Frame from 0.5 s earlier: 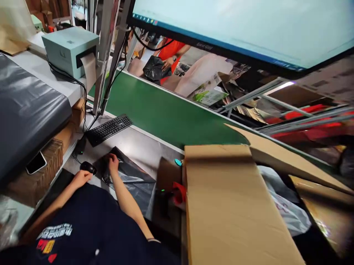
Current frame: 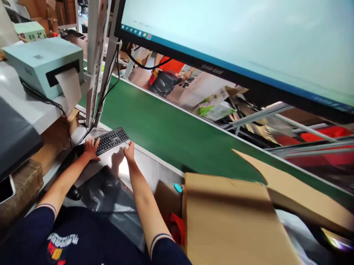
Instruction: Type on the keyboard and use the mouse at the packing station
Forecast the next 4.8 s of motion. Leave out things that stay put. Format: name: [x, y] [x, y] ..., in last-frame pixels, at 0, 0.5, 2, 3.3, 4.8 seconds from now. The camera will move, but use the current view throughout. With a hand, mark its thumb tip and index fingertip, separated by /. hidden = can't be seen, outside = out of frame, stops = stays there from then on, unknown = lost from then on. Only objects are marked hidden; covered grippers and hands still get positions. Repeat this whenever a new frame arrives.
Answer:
black keyboard: [106, 141] [113, 146] [104, 156] stops
left hand: [99, 160]/[98, 139] [96, 161]/[102, 142] [85, 168]/[86, 158] [84, 172]/[85, 162] [85, 166]/[85, 156]
right hand: [125, 148]/[128, 141] [127, 160]/[130, 155] [116, 172]/[121, 167] [107, 171]/[110, 165] [99, 161]/[100, 155]

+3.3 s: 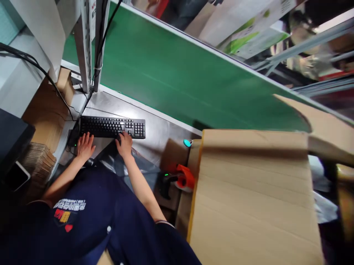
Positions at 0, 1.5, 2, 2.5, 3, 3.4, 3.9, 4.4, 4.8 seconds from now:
right hand: [117, 139]/[119, 134] [107, 132]/[107, 125] unknown

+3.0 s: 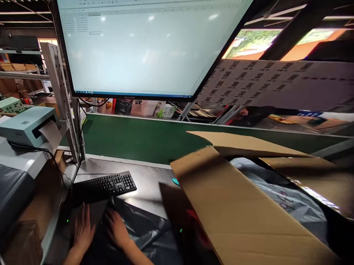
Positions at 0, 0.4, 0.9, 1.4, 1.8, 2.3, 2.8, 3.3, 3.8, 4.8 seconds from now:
left hand: [90, 222]/[88, 208] [96, 228]/[97, 208] [91, 233]/[91, 212] [88, 229]/[88, 212] [90, 235]/[91, 218] [93, 241]/[97, 224] [93, 241]/[97, 227] stops
right hand: [110, 232]/[104, 215] [105, 232]/[103, 218] [108, 228]/[107, 214] [108, 226]/[108, 216] [107, 230]/[107, 217] [107, 229]/[106, 216] [107, 229]/[106, 217] [107, 229]/[107, 217] [111, 224]/[109, 215] [126, 188]/[126, 185]

